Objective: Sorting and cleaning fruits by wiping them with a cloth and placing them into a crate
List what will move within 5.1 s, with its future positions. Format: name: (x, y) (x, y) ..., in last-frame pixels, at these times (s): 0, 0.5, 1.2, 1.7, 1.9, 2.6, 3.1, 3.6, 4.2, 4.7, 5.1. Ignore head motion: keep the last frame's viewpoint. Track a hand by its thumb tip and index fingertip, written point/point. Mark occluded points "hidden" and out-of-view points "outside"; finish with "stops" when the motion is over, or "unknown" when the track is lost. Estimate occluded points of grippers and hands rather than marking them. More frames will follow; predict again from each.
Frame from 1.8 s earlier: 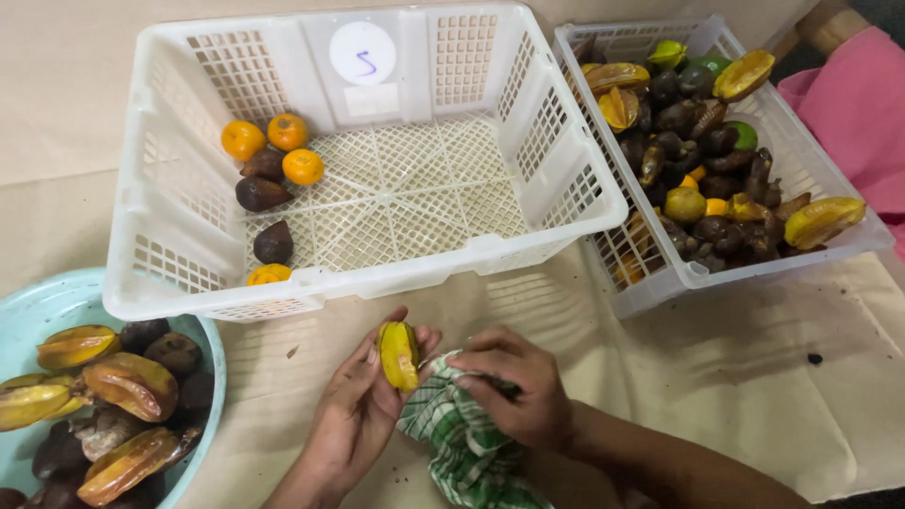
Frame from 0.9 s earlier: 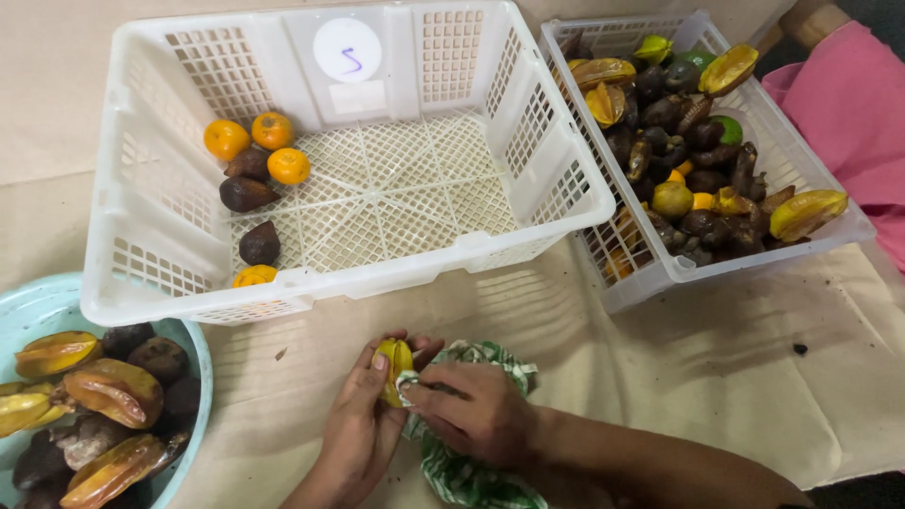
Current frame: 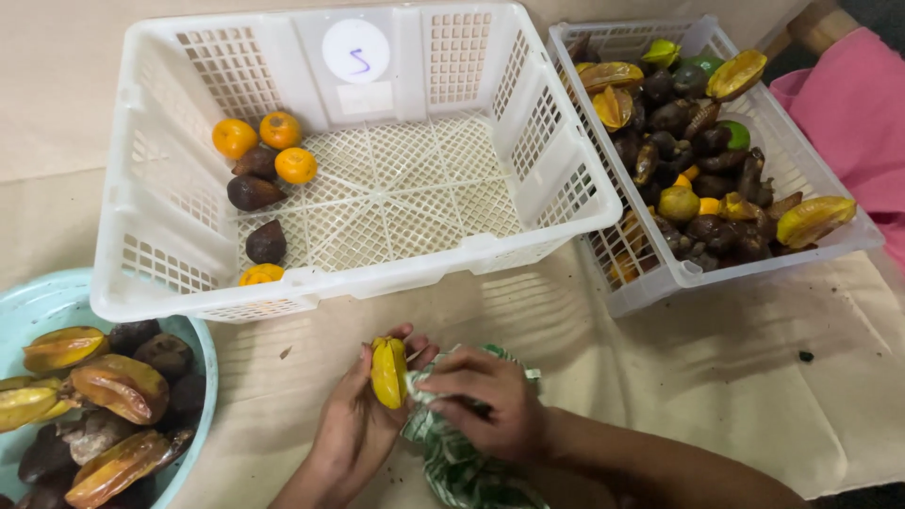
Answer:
small yellow starfruit: (389, 372) (400, 386) (383, 380) (443, 356) (473, 330) (445, 350) (406, 360) (403, 365) (399, 374) (382, 372) (276, 164)
green and white checked cloth: (464, 444) (473, 442) (467, 437) (464, 435) (476, 425) (455, 425) stops
left hand: (366, 348)/(406, 331) (380, 355)/(421, 333) (365, 344)/(407, 324) (400, 371)/(413, 336) (449, 433)/(471, 397) (441, 404)/(409, 331) (396, 375)/(386, 360) (406, 382)/(382, 349) (410, 397)/(377, 350) (392, 389)/(360, 382) (444, 423)/(425, 384)
right hand: (430, 400)/(418, 385) (422, 390)/(419, 373) (440, 377)/(435, 353) (440, 389)/(448, 323) (467, 361)/(487, 300) (437, 377)/(448, 332) (426, 385)/(417, 334) (415, 403)/(402, 336) (413, 397)/(401, 350) (383, 424)/(364, 348) (291, 192)/(280, 143)

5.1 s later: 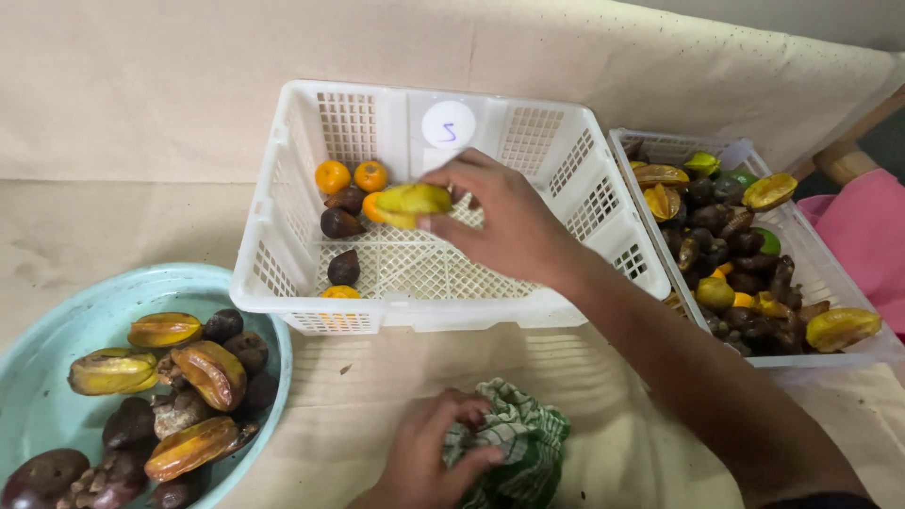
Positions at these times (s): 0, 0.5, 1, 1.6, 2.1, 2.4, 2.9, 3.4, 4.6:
small yellow starfruit: (413, 204) (376, 233) (385, 240) stops
greenish orange citrus fruit: (714, 294) (714, 294) (714, 294) (714, 294) (720, 292) (768, 266) (508, 410) (494, 396) (479, 365)
left hand: (500, 451)/(486, 412) (501, 457)/(498, 461) (503, 458)/(504, 456) (484, 475)/(502, 448) (513, 476)/(510, 451) (517, 479)/(519, 449) (499, 434)/(484, 376) (490, 418)/(481, 377) (479, 393)/(474, 350)
right hand: (422, 226)/(419, 189) (393, 231)/(396, 228) (450, 377)/(438, 348) (610, 396)/(606, 372) (719, 301)/(729, 287) (752, 286)/(778, 249) (491, 440)/(513, 385) (501, 431)/(511, 370) (491, 381)/(489, 347)

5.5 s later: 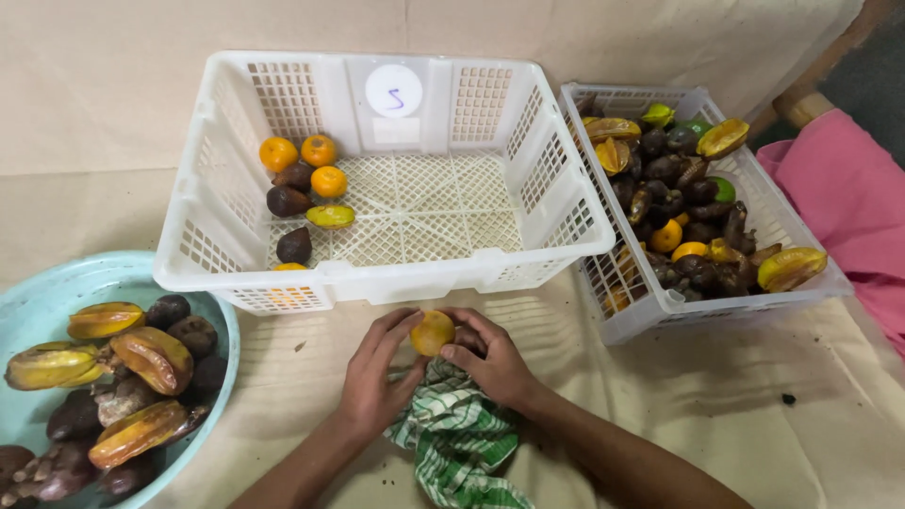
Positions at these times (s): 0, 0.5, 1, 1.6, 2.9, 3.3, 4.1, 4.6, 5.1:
greenish orange citrus fruit: (431, 332) (434, 333) (436, 335) (435, 334) (434, 319) (430, 324) (428, 332) (424, 337) (398, 325)
left hand: (428, 353)/(422, 316) (427, 356)/(423, 315) (432, 360)/(425, 314) (424, 355)/(422, 312) (417, 348)/(418, 311) (419, 349)/(419, 313) (429, 355)/(423, 318) (433, 365)/(422, 309) (417, 348)/(393, 307)
right hand: (442, 349)/(436, 313) (449, 339)/(441, 319) (452, 336)/(440, 324) (450, 337)/(441, 322) (446, 325)/(436, 323) (441, 332)/(431, 320) (441, 343)/(432, 312) (436, 364)/(435, 306) (433, 435)/(429, 386)

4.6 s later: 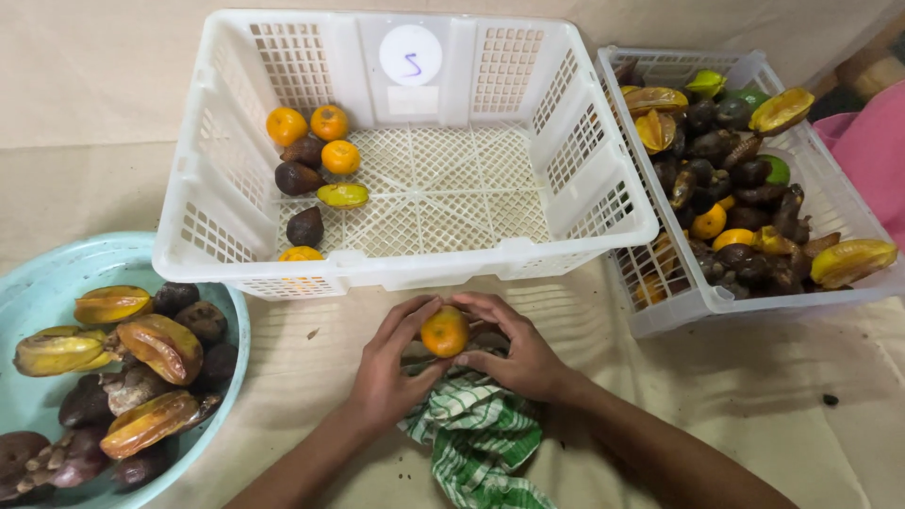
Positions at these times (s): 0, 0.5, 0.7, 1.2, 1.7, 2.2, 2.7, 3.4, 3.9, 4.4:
green and white checked cloth: (475, 433) (464, 432) (465, 430) (470, 414) (472, 428) (468, 432) (465, 429) (467, 432) (467, 436) (466, 426)
greenish orange citrus fruit: (444, 332) (416, 317) (417, 310) (430, 324) (439, 334) (439, 334) (437, 333) (446, 336) (450, 336) (441, 333)
left hand: (453, 359)/(441, 301) (435, 340)/(410, 297) (435, 339)/(412, 290) (442, 348)/(419, 297) (453, 362)/(430, 309) (448, 362)/(430, 308) (444, 357)/(433, 308) (450, 361)/(440, 313) (458, 364)/(440, 306) (450, 362)/(435, 301)
right hand: (456, 360)/(456, 297) (453, 439)/(448, 384) (463, 399)/(470, 387) (475, 360)/(475, 329) (468, 363)/(472, 349) (480, 366)/(450, 349) (465, 370)/(449, 344) (487, 376)/(456, 347) (470, 342)/(476, 362) (476, 393)/(456, 337)

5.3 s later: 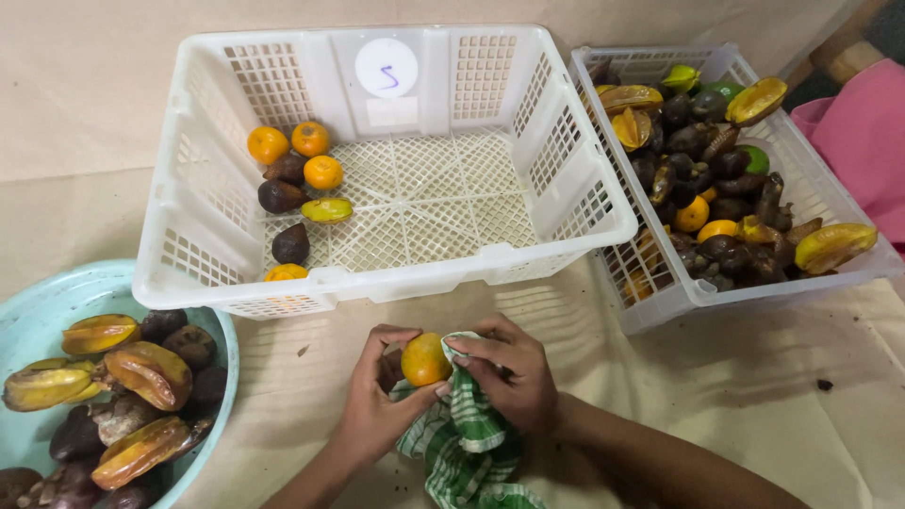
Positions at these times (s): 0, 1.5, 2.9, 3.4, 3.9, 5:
green and white checked cloth: (462, 436) (469, 433) (464, 398) (455, 418) stops
greenish orange citrus fruit: (426, 359) (444, 361) (422, 342) (422, 337) (423, 356) (424, 358)
left hand: (447, 386)/(419, 340) (449, 389)/(444, 338) (427, 364)/(414, 318) (427, 361)/(414, 318) (420, 375)/(415, 330) (419, 374)/(414, 331)

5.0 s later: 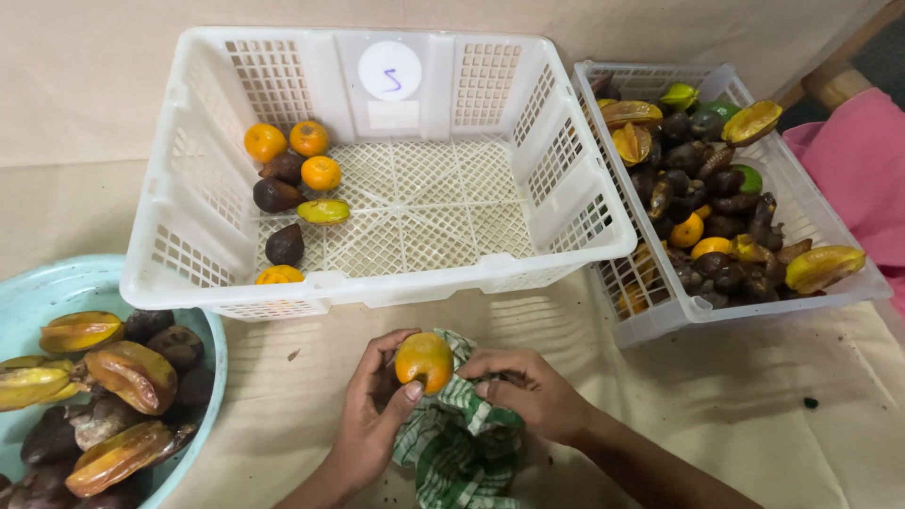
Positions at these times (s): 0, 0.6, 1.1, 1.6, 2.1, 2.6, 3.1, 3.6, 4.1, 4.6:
green and white checked cloth: (457, 431) (456, 431) (458, 428) (462, 438) (463, 440) (459, 443) (458, 448) (464, 447) stops
greenish orange citrus fruit: (424, 363) (423, 354) (427, 358) (418, 377) (445, 374) (439, 364) (445, 371) (448, 368) (451, 374) (456, 375)
left hand: (420, 380)/(414, 336) (424, 375)/(408, 332) (430, 376)/(417, 335) (407, 405)/(407, 348) (436, 382)/(435, 352) (444, 389)/(432, 341) (455, 404)/(437, 349) (447, 397)/(444, 348) (450, 395)/(450, 343) (455, 403)/(454, 343)
right hand: (478, 386)/(458, 379) (479, 386)/(461, 380) (493, 409)/(491, 404) (478, 405)/(473, 404) (502, 378)/(485, 376) (467, 391)/(458, 381) (467, 375)/(463, 370) (471, 391)/(457, 385) (473, 362)/(467, 363) (473, 343)/(469, 351)

